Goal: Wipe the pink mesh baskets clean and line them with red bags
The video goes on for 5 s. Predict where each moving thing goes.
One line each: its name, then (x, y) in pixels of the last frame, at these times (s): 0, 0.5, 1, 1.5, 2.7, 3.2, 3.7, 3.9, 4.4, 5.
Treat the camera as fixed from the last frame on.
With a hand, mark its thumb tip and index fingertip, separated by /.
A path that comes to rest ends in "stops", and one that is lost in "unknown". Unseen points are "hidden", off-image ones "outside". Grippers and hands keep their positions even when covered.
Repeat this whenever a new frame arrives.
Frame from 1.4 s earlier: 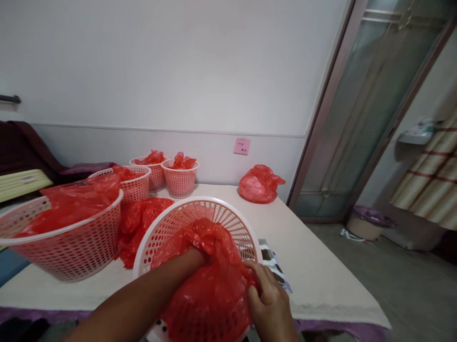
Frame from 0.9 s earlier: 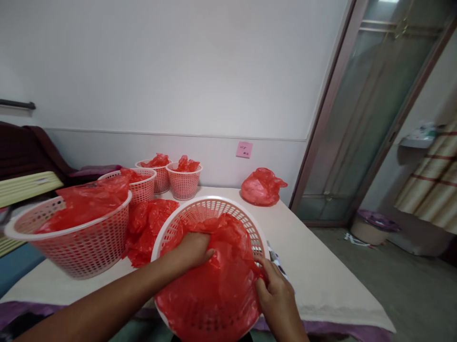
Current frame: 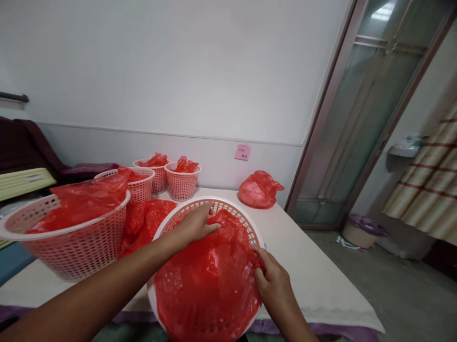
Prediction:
red plastic liner bag: (209, 274) (208, 267) (207, 271) (208, 283) (200, 270) (202, 267) (205, 264) (208, 264) (214, 264) (214, 270)
left hand: (218, 225)/(217, 213) (207, 201)/(205, 207) (207, 223)/(210, 217) (225, 242)/(219, 247) (212, 199)/(211, 201) (213, 196)/(211, 201) (213, 194)/(207, 200) (217, 195)/(209, 200) (220, 193)/(214, 199) (225, 203)/(222, 203)
right hand: (261, 268)/(248, 247) (261, 267)/(249, 246) (259, 265)/(248, 245) (258, 267)/(246, 246) (255, 268)/(244, 247) (248, 248)/(246, 241) (256, 235)/(255, 240) (260, 232)/(258, 240) (271, 230)/(268, 226) (241, 217)/(238, 218)

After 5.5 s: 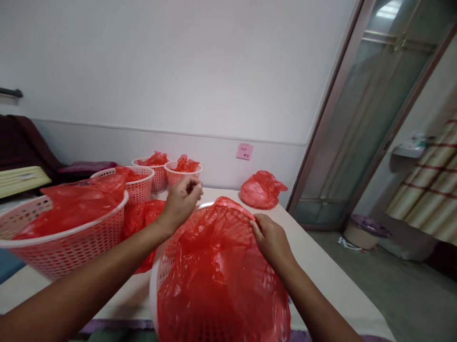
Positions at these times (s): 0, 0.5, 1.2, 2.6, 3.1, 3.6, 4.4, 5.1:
pink mesh basket: (218, 277) (215, 280) (215, 279) (215, 275) (217, 271) (221, 262) (223, 248) (230, 247)
red plastic liner bag: (221, 274) (219, 278) (218, 275) (220, 271) (217, 266) (223, 259) (225, 241) (235, 225)
left hand: (202, 189)/(204, 192) (214, 233)/(215, 223) (192, 212)/(185, 218) unknown
right hand: (252, 220)/(251, 225) (250, 222)/(249, 225) (248, 222)/(248, 225) (248, 221)/(249, 226) (252, 220)/(253, 226) (254, 219)/(255, 223) (256, 214)/(257, 220) (263, 219)/(264, 224)

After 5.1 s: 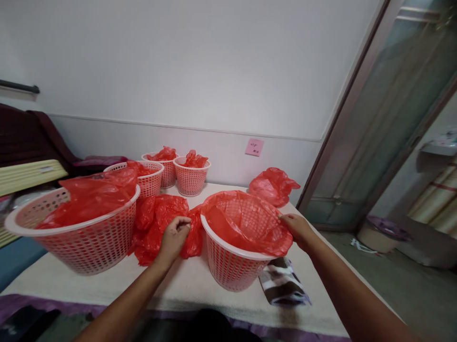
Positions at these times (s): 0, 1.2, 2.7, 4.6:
left hand: (189, 225)/(190, 221) (198, 236)/(203, 239) (230, 252)/(226, 252) unknown
right hand: (277, 217)/(277, 223) (279, 262)/(272, 261) (284, 255)/(282, 254) (280, 252)/(282, 259)

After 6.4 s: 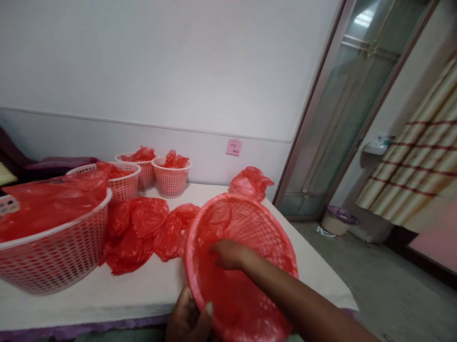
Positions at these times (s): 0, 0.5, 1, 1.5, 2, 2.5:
pink mesh basket: (241, 268) (239, 265) (238, 263) (219, 236) stops
red plastic liner bag: (239, 268) (239, 265) (238, 263) (220, 220) stops

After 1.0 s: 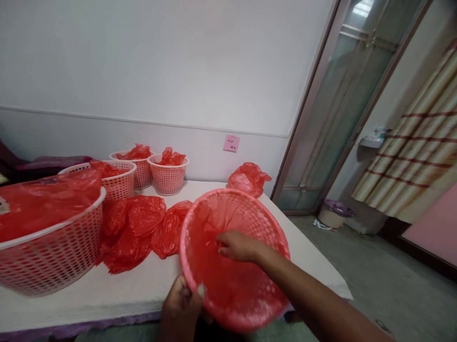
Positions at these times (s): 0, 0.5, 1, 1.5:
pink mesh basket: (234, 258) (215, 233) stops
red plastic liner bag: (234, 258) (216, 217) stops
left hand: (210, 284)/(203, 290) (195, 232)/(189, 239) (211, 245)/(209, 248) (210, 247)/(204, 253)
right hand: (221, 252)/(219, 248) (234, 249)/(236, 254) (231, 243)/(232, 251) (236, 247)/(225, 241)

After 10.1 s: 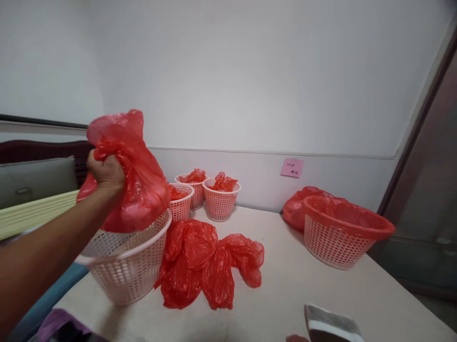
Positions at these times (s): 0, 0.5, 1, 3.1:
filled red plastic bag: hidden (218, 225) outside (382, 299)

